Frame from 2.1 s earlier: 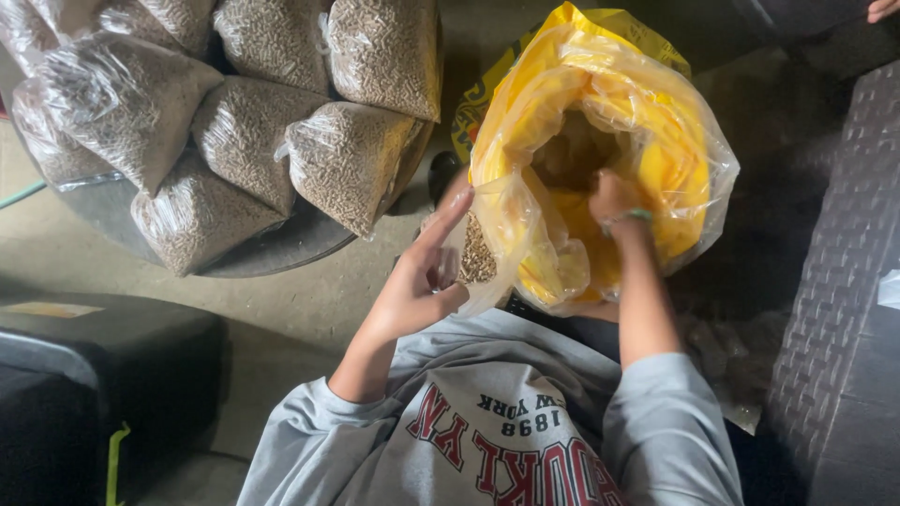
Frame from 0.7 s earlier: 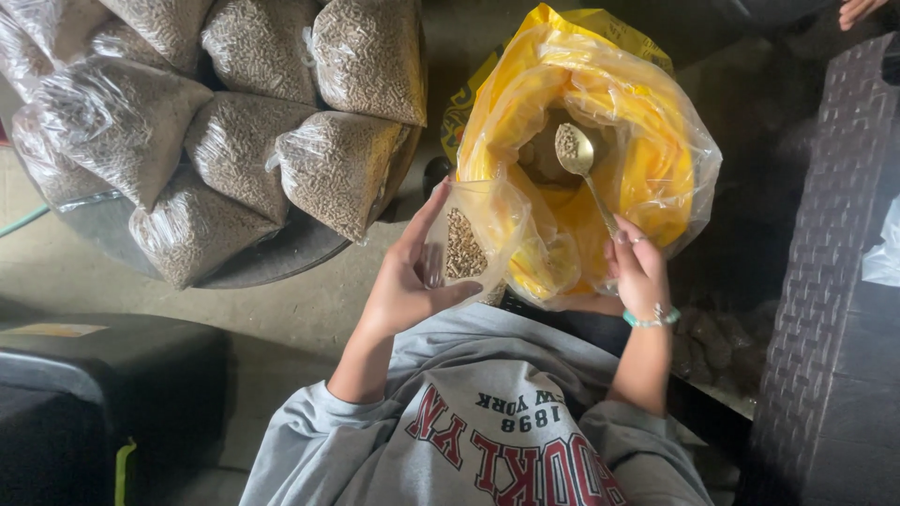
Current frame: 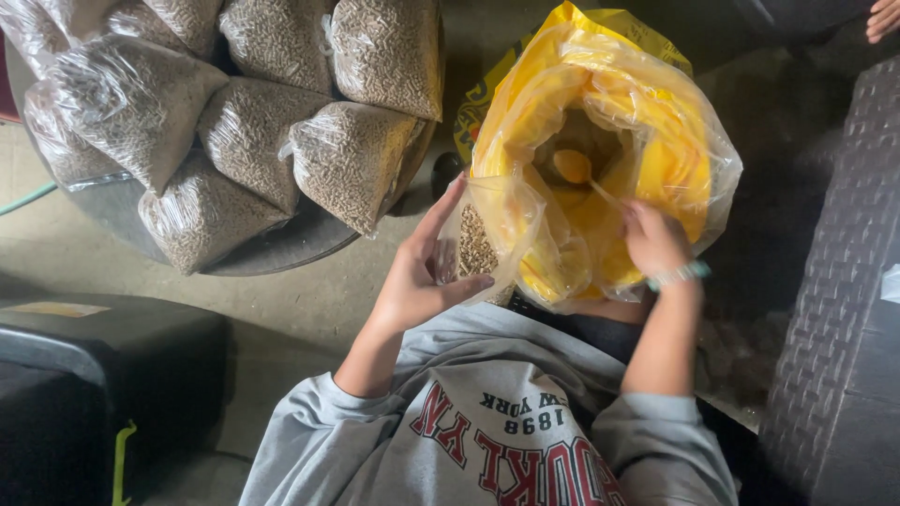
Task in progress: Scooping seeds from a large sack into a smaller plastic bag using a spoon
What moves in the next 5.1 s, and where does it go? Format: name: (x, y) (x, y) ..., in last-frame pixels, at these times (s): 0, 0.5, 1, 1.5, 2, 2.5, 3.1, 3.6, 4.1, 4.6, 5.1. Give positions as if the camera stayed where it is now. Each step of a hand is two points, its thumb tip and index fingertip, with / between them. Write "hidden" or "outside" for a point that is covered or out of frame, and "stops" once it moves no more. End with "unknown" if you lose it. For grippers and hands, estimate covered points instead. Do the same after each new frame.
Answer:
metal spoon: (593, 184) (578, 176) (567, 170) (591, 180) (555, 216) (600, 170) (478, 156) (478, 190) (514, 180) (492, 173) (542, 152)
small clear plastic bag of seeds: (481, 242) (485, 238) (484, 243) (489, 238) (480, 240) (465, 243) (442, 246) (448, 247) (464, 251) (464, 250) (472, 252)
left hand: (488, 283)/(462, 179) (474, 268)/(451, 179) (479, 271)/(457, 182) (471, 273)/(460, 175) (476, 267)/(451, 165) (470, 263)/(445, 162) (437, 269)/(418, 200) (432, 236)/(417, 230) (438, 244)/(437, 238) (435, 236)/(437, 229) (449, 239)/(455, 210)
right hand: (628, 219)/(621, 205) (575, 188)/(578, 178) (577, 181)/(570, 178) (618, 221)/(606, 216) (618, 280)/(600, 254) (627, 233)/(615, 214) (452, 233)/(478, 224) (469, 257)/(486, 253) (496, 240)/(516, 255) (484, 229)/(502, 240) (503, 223)/(522, 236)

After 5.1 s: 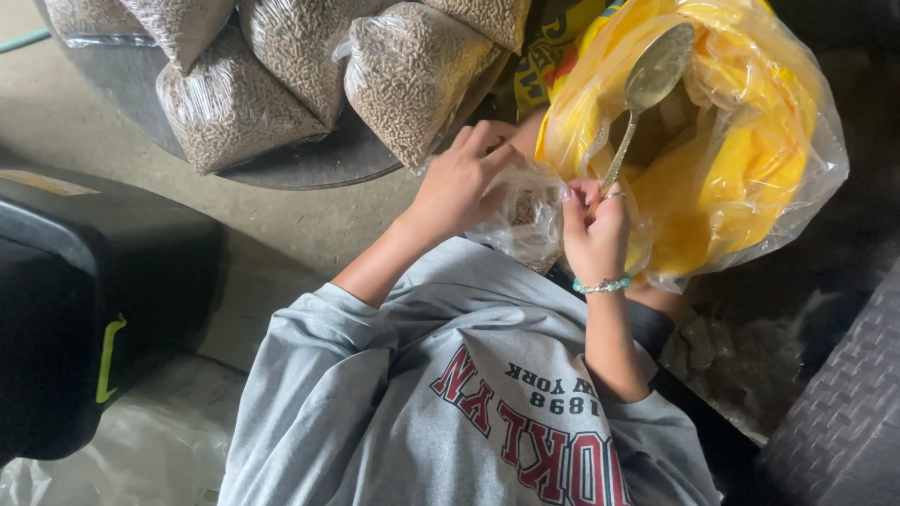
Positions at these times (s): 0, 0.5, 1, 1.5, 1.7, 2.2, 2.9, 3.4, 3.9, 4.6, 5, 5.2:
metal spoon: (633, 119) (613, 145) (629, 154) (603, 142) (598, 131) (585, 137) (690, 156) (630, 123) (663, 148) (755, 142) (717, 151) (699, 155)
small clear plastic bag of seeds: (523, 215) (522, 223) (529, 220) (525, 219) (522, 223) (516, 223) (536, 220) (528, 210) (533, 214) (580, 213) (582, 213) (586, 204)
left hand: (501, 196)/(518, 164) (548, 180)/(538, 174) (544, 175)/(551, 162) (552, 177)/(554, 164) (554, 174)/(556, 170) (550, 175)/(533, 180) (544, 188)/(522, 197) (532, 231)/(531, 225) (503, 205)/(500, 194) (519, 246)/(552, 167) (524, 246)/(539, 167) (532, 240)/(542, 155)
right hand: (564, 191)/(582, 210) (547, 198)/(576, 218) (572, 214)/(584, 215) (549, 202)/(579, 220) (541, 192)/(575, 204) (540, 209)/(572, 214) (580, 206)/(607, 211) (547, 200)/(573, 193) (579, 213)/(603, 221) (672, 235)/(698, 236) (641, 169)/(638, 177) (597, 139)/(598, 143)

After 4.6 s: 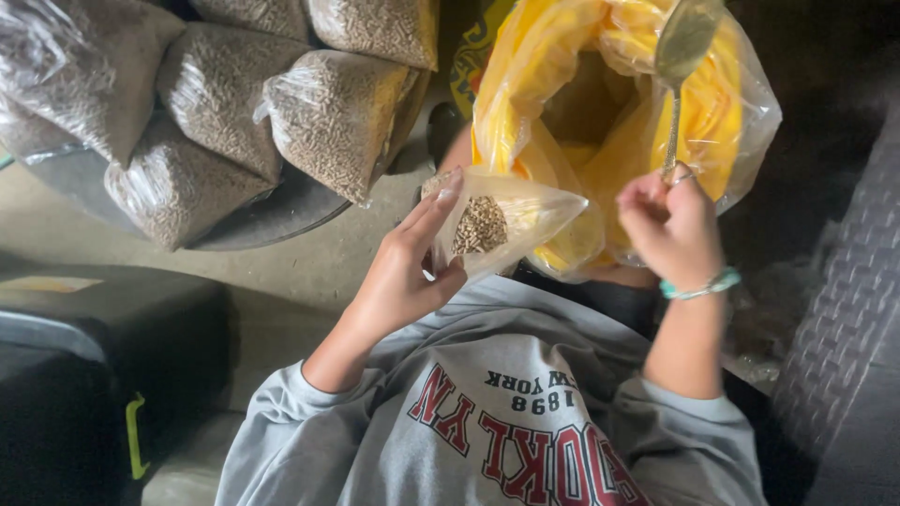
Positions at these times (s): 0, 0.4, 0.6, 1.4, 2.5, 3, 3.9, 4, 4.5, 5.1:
metal spoon: (676, 96) (647, 110) (633, 117) (597, 135) (614, 132) (621, 143) (637, 166) (637, 175) (550, 237) hidden
small clear plastic bag of seeds: (495, 222) (503, 218) (502, 210) (492, 229) (490, 228) (450, 207) (512, 224) (512, 224) (493, 229) (485, 227)
left hand: (451, 265)/(460, 181) (457, 262)/(453, 181) (462, 256)/(450, 170) (458, 262)/(447, 173) (477, 283)/(444, 205) (525, 464)/(578, 442) (504, 263)/(520, 232) (475, 254)/(504, 229) (452, 253)/(462, 177) (451, 264)/(455, 185)
right hand: (620, 208)/(644, 204) (600, 134)/(600, 142) (550, 114)/(554, 117) (621, 173)/(605, 172) (651, 155)/(647, 159) (558, 138)/(555, 130) (671, 220)/(663, 209) (675, 235)/(670, 219) (627, 293)/(618, 260) (616, 156)/(615, 150)

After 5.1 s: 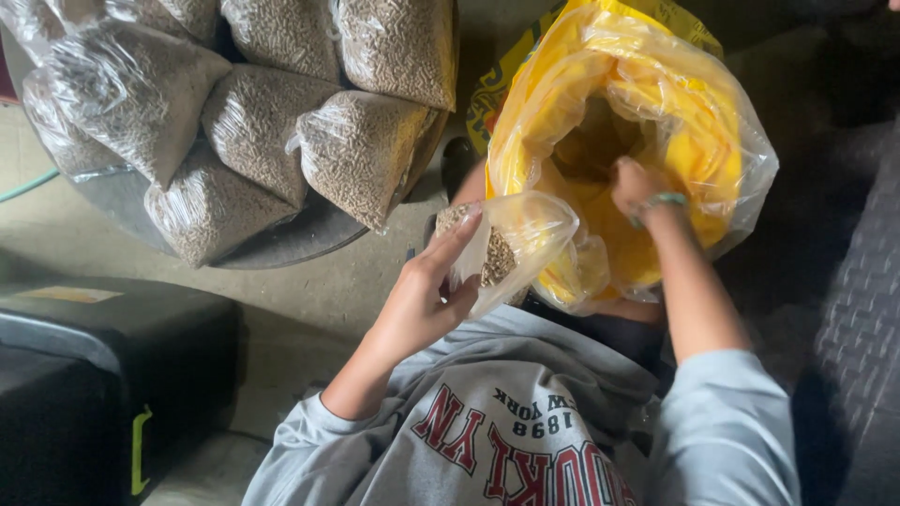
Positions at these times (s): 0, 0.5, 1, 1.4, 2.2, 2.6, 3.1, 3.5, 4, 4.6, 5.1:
metal spoon: hidden hidden (597, 151) (625, 179) (622, 204) (602, 176) (586, 154) (577, 143) (608, 174) (621, 203) (601, 231)
small clear plastic bag of seeds: (506, 247) (511, 233) (523, 238) (533, 243) (527, 241) (518, 246) (516, 241) (516, 250) (516, 262) (505, 268) (500, 258)
left hand: (470, 281)/(477, 208) (468, 273)/(473, 207) (479, 276)/(487, 205) (484, 278)/(486, 203) (483, 282)/(488, 192) (478, 289)/(479, 206) (479, 289)/(480, 208) (483, 296)/(485, 219) (493, 302)/(495, 219) (476, 300)/(472, 218) (472, 283)/(458, 200)
right hand: (625, 184)/(623, 178) (555, 155)/(558, 155) (617, 183)/(609, 183) (652, 220)/(642, 211) (678, 272)/(668, 242) (606, 167)/(612, 161) (550, 163)/(554, 165) (584, 165)/(576, 166) (628, 216)/(614, 205) (643, 250)/(635, 231) (644, 301)/(632, 259)

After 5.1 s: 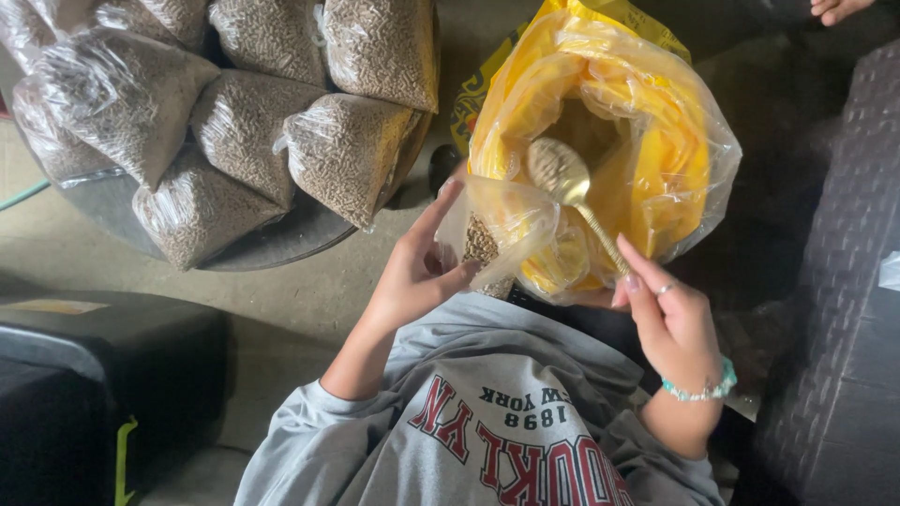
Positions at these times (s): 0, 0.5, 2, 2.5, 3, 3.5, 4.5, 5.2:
metal spoon: (588, 215) (601, 175) (609, 177) (618, 173) hidden hidden (619, 183) hidden
right hand: (630, 280)/(617, 240) (637, 221)/(631, 198) (640, 218)/(637, 205) (656, 218)/(657, 207) (584, 175)/(588, 181) (569, 174)/(563, 178) (652, 237)/(642, 216) (615, 191)/(617, 214)

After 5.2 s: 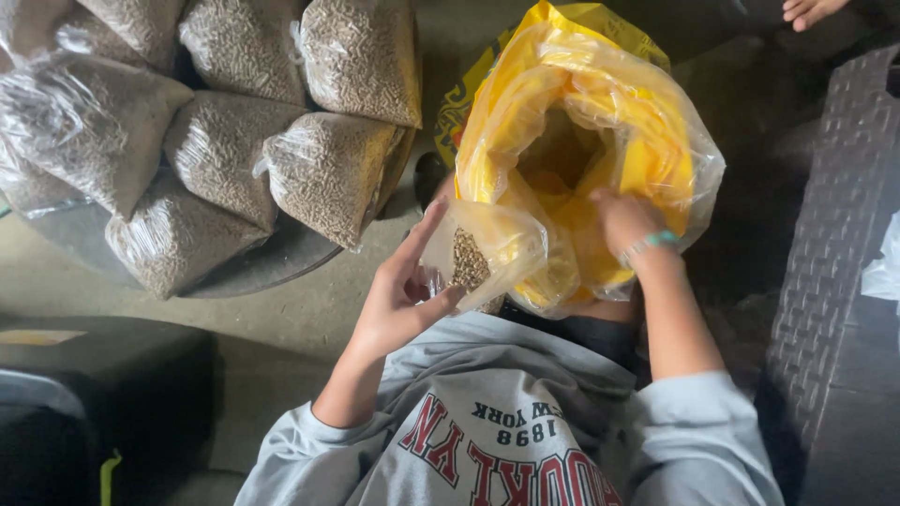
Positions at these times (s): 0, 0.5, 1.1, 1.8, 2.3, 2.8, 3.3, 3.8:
metal spoon: hidden hidden (554, 170) (584, 190) (551, 242) (560, 204) (567, 177) (571, 157)
right hand: (601, 202)/(604, 223) (526, 175)/(524, 170) (578, 200)/(568, 194) (615, 229)/(604, 218) (616, 285)/(597, 261) (593, 171)/(599, 184) (563, 171)/(555, 167) (595, 189)/(586, 184)

